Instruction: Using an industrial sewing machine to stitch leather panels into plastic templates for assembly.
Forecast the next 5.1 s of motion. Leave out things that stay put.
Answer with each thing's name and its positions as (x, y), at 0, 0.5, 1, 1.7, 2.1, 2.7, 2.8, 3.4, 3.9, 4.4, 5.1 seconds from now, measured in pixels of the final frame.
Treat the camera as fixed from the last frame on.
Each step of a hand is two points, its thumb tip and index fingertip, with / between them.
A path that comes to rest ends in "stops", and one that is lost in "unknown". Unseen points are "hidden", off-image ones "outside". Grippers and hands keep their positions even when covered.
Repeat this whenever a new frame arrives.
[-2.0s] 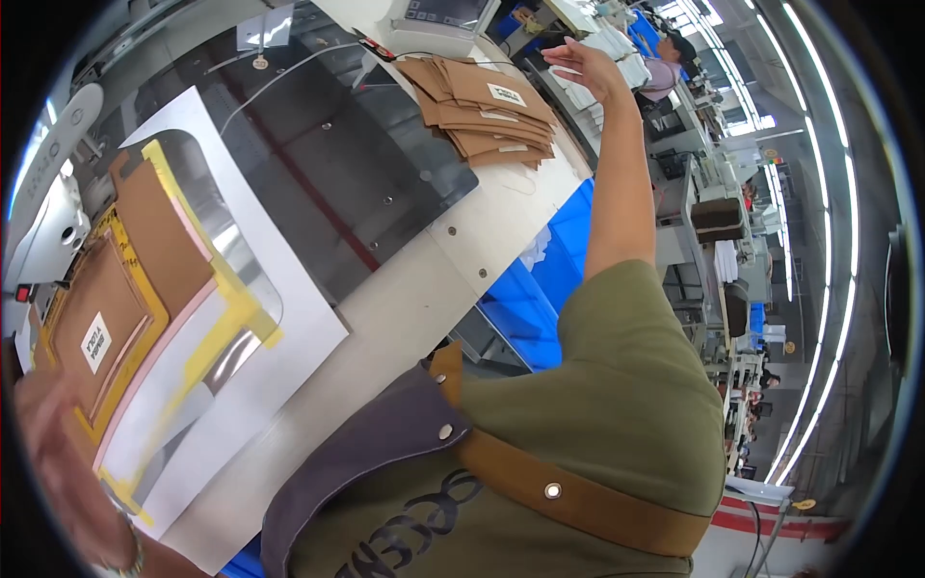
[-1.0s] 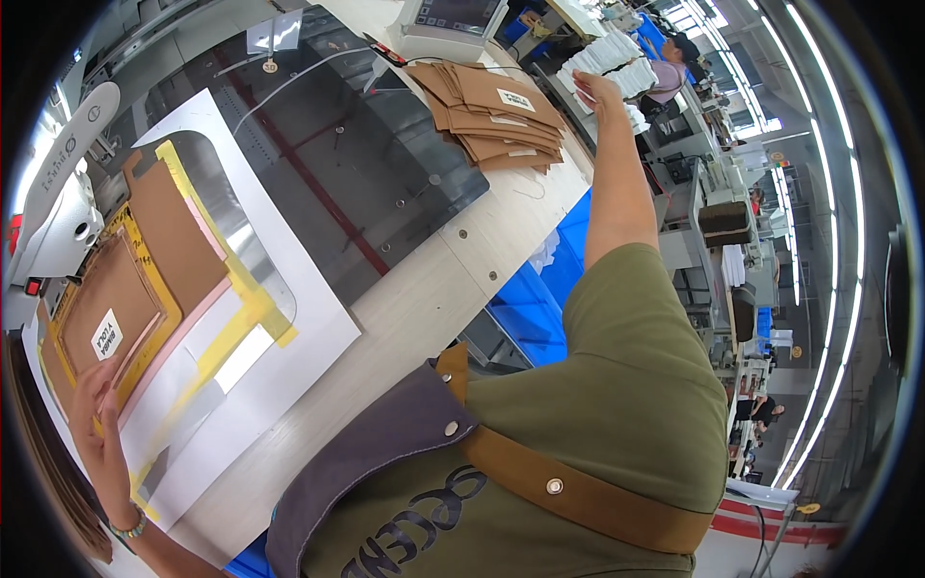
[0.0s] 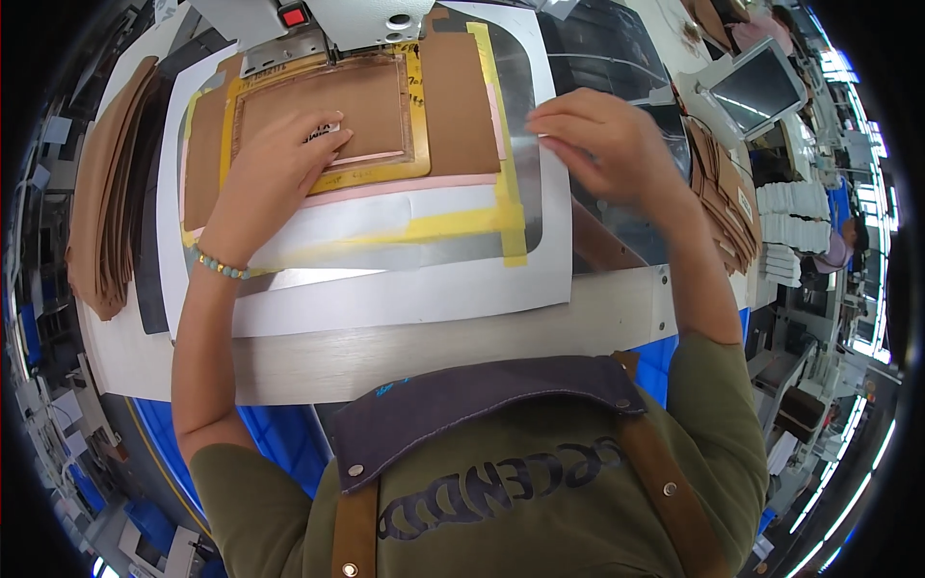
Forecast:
brown panel with labeled pocket: (335, 118) (338, 117) (335, 119) (335, 116) (334, 114) (333, 91) (333, 86) (329, 66) (333, 71) (349, 73) (467, 53)
plastic sewing template with yellow tape: (354, 181) (355, 180) (353, 184) (353, 181) (351, 181) (350, 149) (350, 145) (347, 104) (351, 113) (370, 109) (490, 96)
left hand: (321, 156)/(339, 131) (331, 150)/(353, 119) (354, 163)/(379, 137) (347, 163)/(372, 140) (352, 162)/(379, 135) (355, 127)/(383, 101) (354, 121)/(380, 98) (360, 94)/(370, 68) (203, 123)/(202, 94) (218, 120)/(216, 92) (316, 80)/(310, 72)
right hand: (552, 143)/(541, 125) (417, 145)/(396, 129) (426, 175)/(397, 157) (435, 180)/(407, 165) (435, 182)/(406, 163) (434, 157)/(401, 131) (437, 154)/(403, 128) (463, 119)/(442, 105) (442, 148)/(420, 138) (565, 148)/(543, 136) (454, 181)/(442, 170)

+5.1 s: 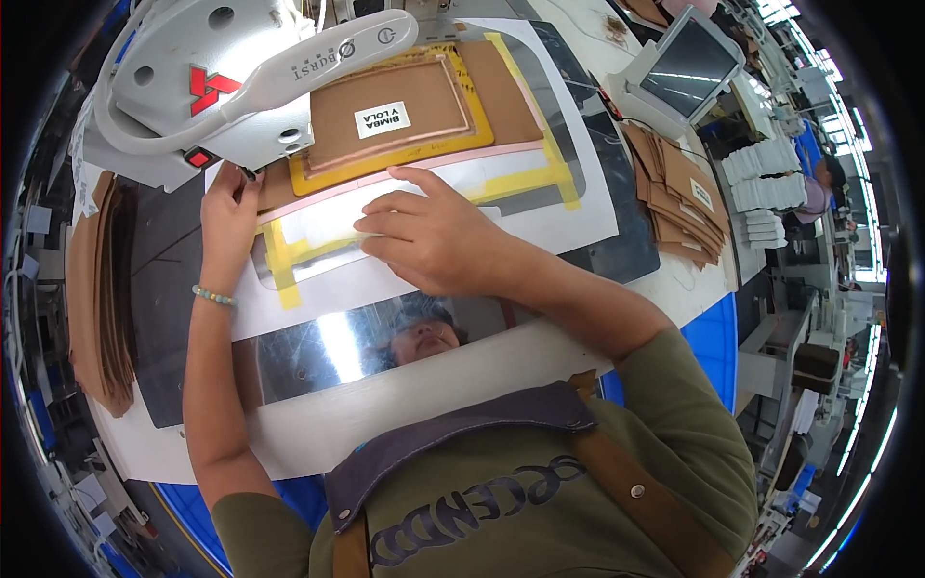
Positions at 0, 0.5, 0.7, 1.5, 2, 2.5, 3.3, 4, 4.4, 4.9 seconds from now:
brown panel with labeled pocket: (387, 116) (227, 215) (190, 303) (181, 424) (268, 504) (251, 495) hidden hidden hidden hidden
plastic sewing template with yellow tape: (412, 159) (396, 170) stops
thin white paper sheet: (354, 220) (354, 220) (354, 220) (354, 220) (354, 220) (354, 220) (368, 221) (368, 225) (365, 224) (387, 210)
left hand: (254, 176)/(248, 168) (161, 318)/(160, 284) (164, 417)/(152, 384) (180, 521)/(157, 514) (300, 545)/(288, 550) (266, 491)/(233, 500) (356, 246)/(348, 206) (343, 237)/(331, 235) (323, 220)/(318, 214) (322, 235)/(303, 191)
right hand: (389, 256)/(375, 250) (399, 246)/(376, 240) (399, 243)/(380, 238) (405, 229)/(386, 224) (408, 224)/(390, 219) (404, 230)/(385, 227) (398, 244)/(366, 208) (380, 227)/(362, 203) (381, 196)/(377, 191) (388, 131)/(389, 134)

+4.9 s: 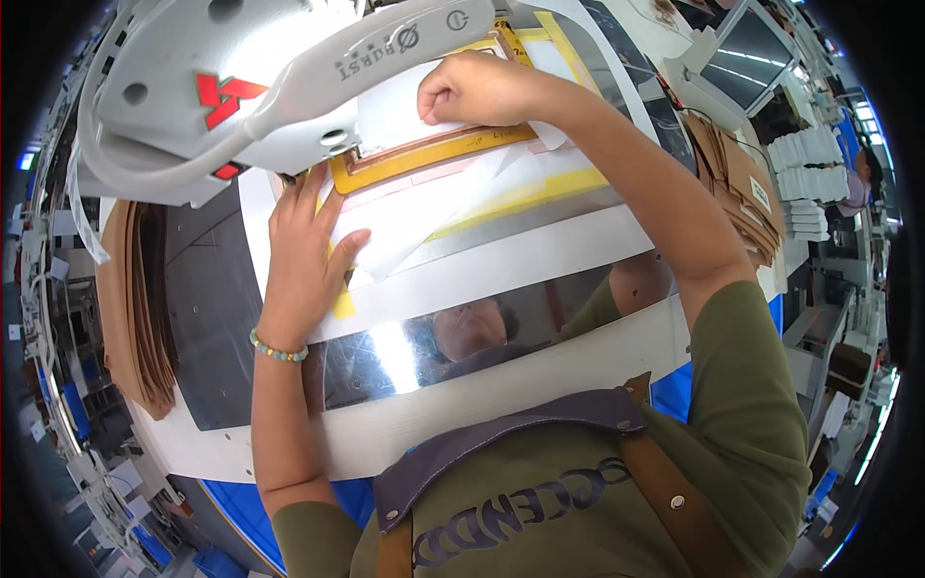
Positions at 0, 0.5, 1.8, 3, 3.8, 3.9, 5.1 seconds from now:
left hand: (366, 232)/(341, 185) (376, 240)/(340, 179) (361, 224)/(337, 174) (359, 222)/(336, 170) (376, 272)/(361, 213) (372, 276)/(376, 221) (138, 298)/(132, 286)
right hand: (432, 117)/(433, 119) (402, 115)/(394, 117) (504, 91)/(482, 94) (513, 102)/(504, 99) (504, 199)/(472, 182) (512, 215)/(481, 196) (482, 89)/(462, 88)

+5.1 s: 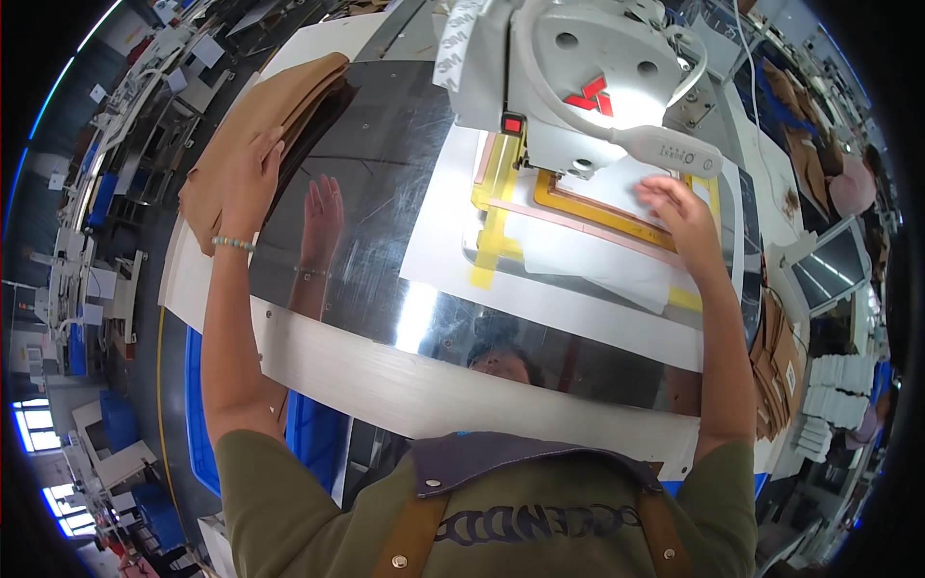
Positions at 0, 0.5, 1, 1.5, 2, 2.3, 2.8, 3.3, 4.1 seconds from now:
large plain brown panel: (253, 137) (250, 123) (328, 157) (388, 169) (420, 168) (486, 170) (612, 180) stops
left hand: (281, 146)/(281, 133) (271, 96)/(268, 100) (368, 203)/(387, 180) (311, 244)/(316, 219) (293, 227)/(303, 205) (358, 194)/(377, 171) (480, 189)/(511, 177) (469, 215)/(487, 188) (465, 210)/(484, 179)
right hand: (653, 196)/(638, 186) (700, 236)/(688, 228) (654, 267)/(640, 250) (511, 242)/(498, 226) (520, 229)/(521, 231) (594, 249)/(597, 253) (702, 267)/(701, 264) (684, 291)/(697, 260) (680, 288)/(694, 257)

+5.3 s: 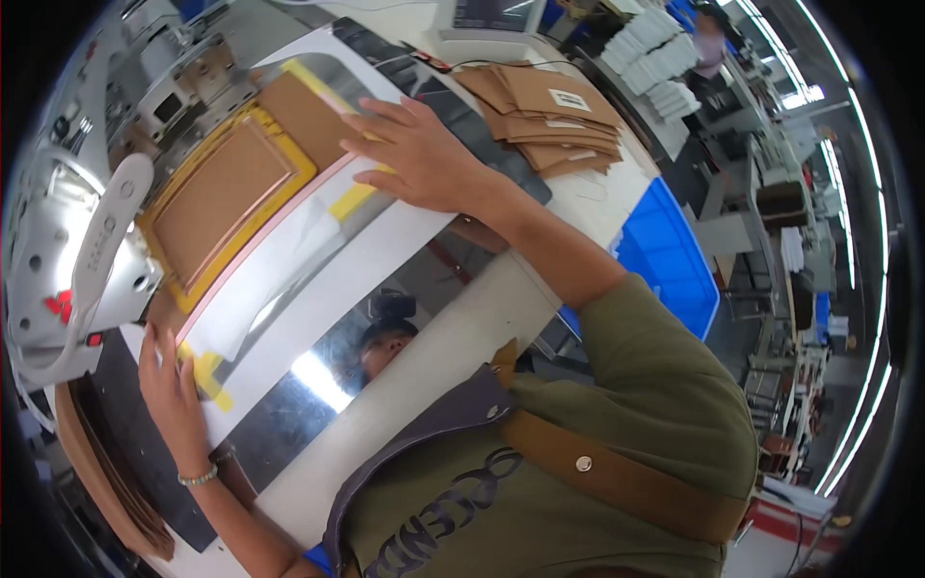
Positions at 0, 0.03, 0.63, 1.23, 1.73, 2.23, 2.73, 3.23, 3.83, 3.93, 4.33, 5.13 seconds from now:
large plain brown panel: (231, 199) (232, 195) (307, 125) (307, 125) (307, 125) (307, 125) (307, 125) (307, 125) (307, 125) (307, 125) (307, 125) (249, 242)
small brown pocket piece with white label: (555, 95) (555, 95) (555, 94) (230, 186) (216, 209) (215, 209) (224, 200) (225, 199) (223, 196) (221, 195) (220, 194) (243, 238)
plastic sewing template with yellow tape: (267, 234) (267, 232) (256, 239) (256, 239) (256, 239) (256, 239) (256, 239) (256, 239) (256, 239) (256, 239) (256, 239) (273, 289)
left hand: (180, 363)/(166, 329) (179, 363)/(165, 329) (181, 375)/(162, 334) (171, 344)/(158, 306) (168, 299)/(166, 276) (164, 280)/(168, 241) (163, 272)/(163, 235) (162, 261)/(167, 241) (165, 256)/(161, 225) (165, 254)/(160, 221) (162, 252)/(160, 227) (150, 314)/(145, 300)
right hand: (367, 173)/(355, 137) (372, 166)/(360, 130) (562, 93)/(569, 95) (224, 172)/(218, 174) (219, 200)/(216, 200) (210, 213)/(207, 214) (215, 250)/(193, 277) (207, 266)/(192, 287) (212, 256)/(198, 270) (211, 254)/(198, 269) (208, 257)/(196, 272) (211, 251)/(194, 263)

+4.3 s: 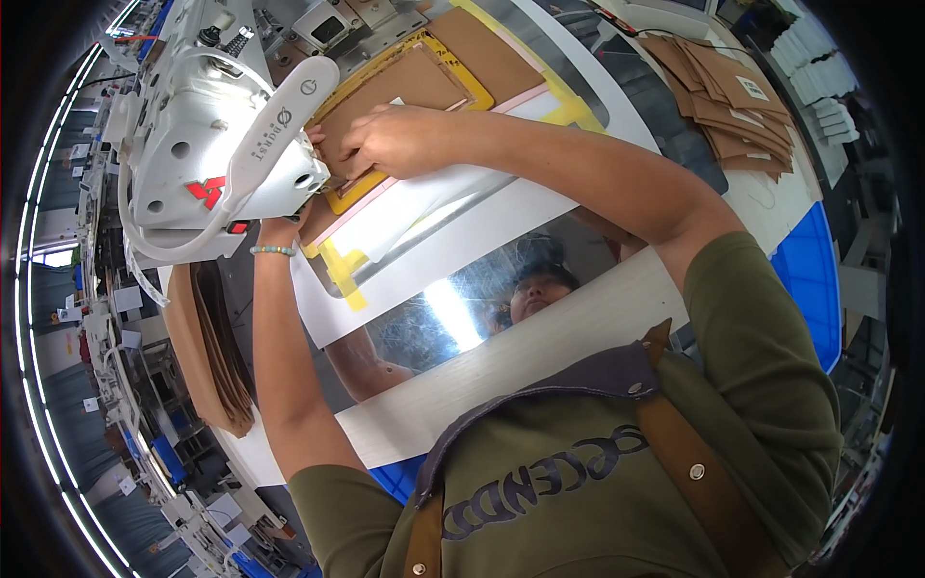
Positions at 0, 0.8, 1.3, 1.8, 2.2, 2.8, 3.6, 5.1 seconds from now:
large plain brown panel: (491, 58) (421, 160) (412, 179) (438, 169) (429, 173) (423, 179) (387, 206) (334, 247)
small brown pocket piece with white label: (390, 113) (412, 157) (420, 175) (433, 167) (430, 170) (425, 173) (385, 204) (329, 245)
plastic sewing template with yellow tape: (425, 156) (439, 210) (450, 232) (471, 228) (462, 228) (462, 232) (422, 254) (371, 288)
left hand: (320, 159)/(321, 136) (297, 214)/(294, 200) (347, 242)/(350, 224) (385, 226)/(385, 188) (395, 225)/(389, 186) (398, 218)/(387, 184) (402, 214)/(398, 183) (353, 261)/(361, 231)
right hand: (372, 169)/(357, 181) (377, 164)/(355, 172) (405, 171)/(391, 176) (505, 131)/(477, 116) (509, 128)/(476, 112) (510, 121)/(472, 108) (456, 153)/(426, 145) (425, 236)/(388, 241)

